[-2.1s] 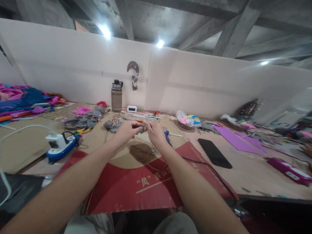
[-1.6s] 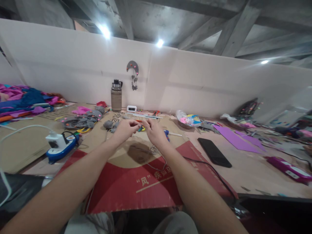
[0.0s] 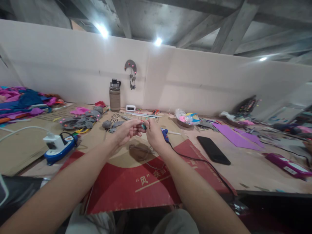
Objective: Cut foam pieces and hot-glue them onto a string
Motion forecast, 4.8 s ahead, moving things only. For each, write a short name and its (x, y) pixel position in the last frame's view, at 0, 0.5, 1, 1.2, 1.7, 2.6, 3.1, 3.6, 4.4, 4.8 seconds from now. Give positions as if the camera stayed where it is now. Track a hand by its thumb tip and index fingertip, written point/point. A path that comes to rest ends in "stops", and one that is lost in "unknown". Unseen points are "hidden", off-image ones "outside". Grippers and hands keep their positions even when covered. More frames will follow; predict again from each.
small teal and gray foam piece: (143, 127) (142, 128) (138, 121) (137, 120) (137, 121) (139, 122) (140, 123) (139, 124) (136, 122) (141, 123)
left hand: (142, 122)/(144, 124) (141, 126)/(139, 124) (138, 121)/(135, 117) (137, 120)/(136, 117) (141, 124)/(138, 122) (143, 125)/(142, 125) (144, 127)/(144, 128) (144, 126)/(143, 128) (140, 125)/(139, 127) (143, 126)/(142, 129)

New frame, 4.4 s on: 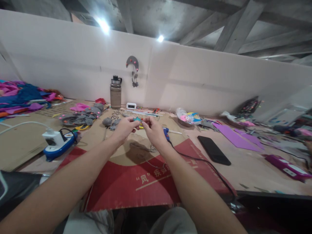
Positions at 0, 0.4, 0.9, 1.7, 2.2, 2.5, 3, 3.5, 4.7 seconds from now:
small teal and gray foam piece: (137, 120) (142, 121) (140, 121) (141, 123) (142, 125) (140, 123) (142, 122) (143, 122) (142, 124)

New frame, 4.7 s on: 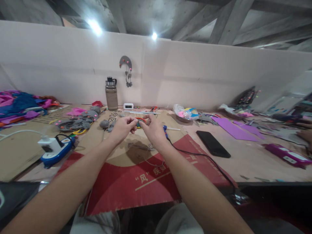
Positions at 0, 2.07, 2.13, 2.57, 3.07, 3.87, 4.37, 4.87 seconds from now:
small teal and gray foam piece: (138, 124) (131, 116) (131, 117) (128, 116) stops
blue hot glue gun: (165, 129) hidden (159, 126) (153, 109) (144, 112) stops
left hand: (139, 120)/(138, 125) (129, 116)/(128, 117) (129, 115)/(128, 117) (126, 115)/(125, 118) stops

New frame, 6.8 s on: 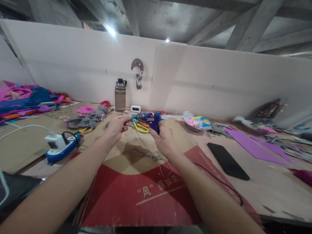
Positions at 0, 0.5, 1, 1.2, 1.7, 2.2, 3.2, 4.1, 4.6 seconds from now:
small teal and gray foam piece: (135, 119) (133, 117) (135, 118) (140, 120) (147, 123) (155, 125) (153, 126) (147, 127) (145, 125)
blue hot glue gun: (153, 118) (159, 116) (167, 130) (174, 134) stops
left hand: (133, 117)/(132, 118) (132, 116)/(130, 117) (134, 116)/(132, 118) (138, 119)/(136, 120) (145, 123)/(144, 123) (132, 122)/(134, 119) (139, 119)/(134, 127) (145, 125)/(143, 129) (144, 123)/(142, 126)
right hand: (151, 128)/(151, 124) (156, 123)/(156, 122) (165, 126)/(169, 127) (149, 122)/(151, 119) (146, 123)/(146, 124) (153, 123)/(155, 127) (151, 125)/(153, 128) (147, 128)/(150, 126) (148, 130)/(151, 127)

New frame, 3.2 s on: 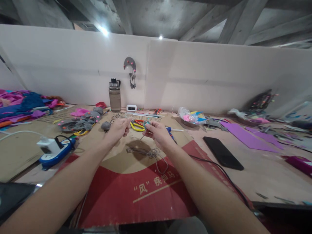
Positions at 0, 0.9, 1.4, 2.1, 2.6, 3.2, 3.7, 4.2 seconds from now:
small teal and gray foam piece: (147, 124) (141, 125) (140, 124) (140, 129) (139, 127) (138, 125) (139, 131) (141, 133)
left hand: (133, 118)/(129, 127) (139, 124)/(138, 128) (138, 122)/(137, 125) (139, 125)/(138, 129) (137, 123)/(135, 127) (135, 122)/(134, 125) (139, 126)/(136, 130) (141, 127)/(139, 132)

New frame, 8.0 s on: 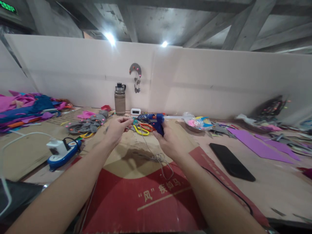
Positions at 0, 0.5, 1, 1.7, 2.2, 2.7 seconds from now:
small teal and gray foam piece: (136, 122) (136, 121) (136, 121) (135, 120) (142, 124) (143, 127)
blue hot glue gun: (156, 120) (156, 119) (156, 119) (167, 123) (172, 136) (172, 136)
left hand: (135, 120)/(133, 121) (135, 119)/(133, 121) (136, 119)/(133, 121) (135, 119)/(133, 121) (141, 124)/(139, 125) (143, 126)/(141, 128)
right hand: (155, 130)/(154, 120) (155, 130)/(154, 118) (155, 130)/(154, 119) (164, 129)/(166, 129) (144, 130)/(149, 122) (147, 127)/(148, 129)

